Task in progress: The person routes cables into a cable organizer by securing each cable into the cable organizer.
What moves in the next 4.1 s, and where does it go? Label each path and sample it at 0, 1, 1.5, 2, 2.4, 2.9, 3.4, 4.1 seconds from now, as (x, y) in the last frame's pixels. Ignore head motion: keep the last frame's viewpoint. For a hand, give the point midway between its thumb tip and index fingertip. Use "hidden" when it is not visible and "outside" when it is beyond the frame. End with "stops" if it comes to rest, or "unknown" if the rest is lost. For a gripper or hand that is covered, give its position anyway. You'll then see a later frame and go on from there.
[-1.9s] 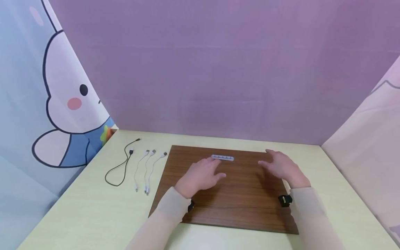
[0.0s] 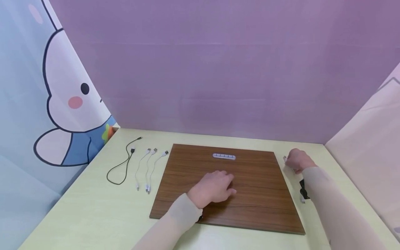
short white USB cable: (296, 178) (292, 177) (290, 176) (278, 176) (268, 174) (260, 173) (250, 170) (240, 160)
left hand: (233, 187) (243, 188) (258, 185) (270, 185) (271, 190) (263, 192) (250, 193) (235, 181)
right hand: (288, 165) (285, 159) (280, 156) (270, 154) (264, 153) (254, 150) (241, 150) (237, 140)

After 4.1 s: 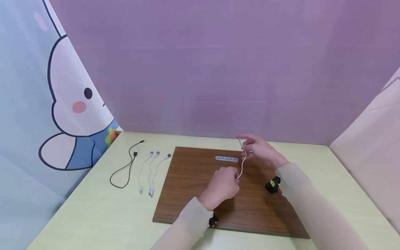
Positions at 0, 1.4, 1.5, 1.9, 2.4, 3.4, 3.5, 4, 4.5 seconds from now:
short white USB cable: (242, 162) (235, 168) (235, 168) (235, 168) (235, 168) (236, 169) stops
left hand: (238, 184) (235, 187) (235, 188) (235, 187) (235, 189) (235, 190) stops
right hand: (239, 142) (232, 150) (232, 150) (231, 151) (231, 152) (231, 152) (232, 152) (234, 153) (235, 166)

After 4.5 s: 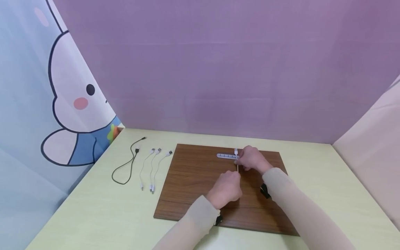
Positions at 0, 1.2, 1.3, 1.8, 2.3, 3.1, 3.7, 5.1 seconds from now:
short white USB cable: (157, 171) (157, 171) (157, 171) hidden hidden hidden hidden (213, 171)
left hand: (237, 190) (212, 169) (204, 165) (181, 152) (170, 154) (168, 156) (179, 151) (212, 145)
right hand: (236, 164) (235, 180) (234, 182) (235, 186) (235, 186) (235, 187) (234, 186) (214, 180)

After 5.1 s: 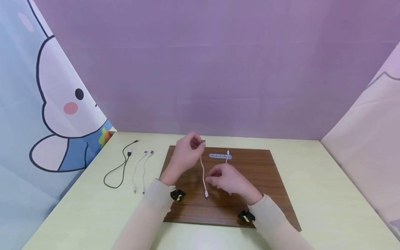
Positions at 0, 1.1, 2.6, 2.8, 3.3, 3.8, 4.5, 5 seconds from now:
short white USB cable: (204, 170) (215, 168) (224, 169) stops
left hand: (203, 144) (212, 141) (224, 145) (225, 147) (224, 149) (224, 151) (223, 152) (219, 151)
right hand: (205, 179) (216, 187) (224, 187) stops

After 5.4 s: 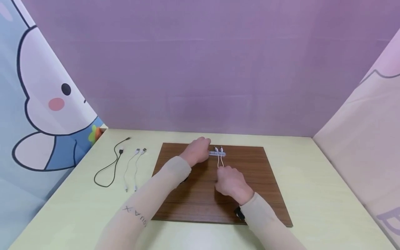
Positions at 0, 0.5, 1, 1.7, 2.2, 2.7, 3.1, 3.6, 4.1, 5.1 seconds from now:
short white USB cable: (136, 169) (136, 169) (136, 169) (136, 169) (136, 188) (136, 194) (147, 190) (163, 184) (182, 177) (208, 169)
left hand: (206, 150) (188, 151) (162, 146) (146, 151) (150, 152) (161, 154) (174, 156) (189, 162) (200, 157) (212, 143)
right hand: (216, 185) (217, 186) (217, 185) (217, 185) (217, 185) (216, 186) (214, 183) (209, 180) (204, 180) (202, 187)

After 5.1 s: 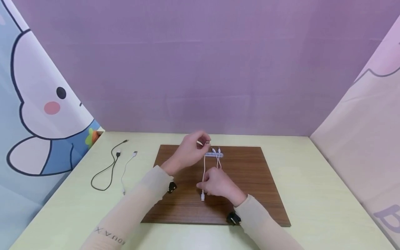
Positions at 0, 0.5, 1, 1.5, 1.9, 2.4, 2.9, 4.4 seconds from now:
short white USB cable: (204, 170) (209, 164) (212, 165) (212, 167) stops
right hand: (199, 189) (205, 186) (210, 185) (211, 186) (211, 185) (212, 185) (213, 184) (211, 187)

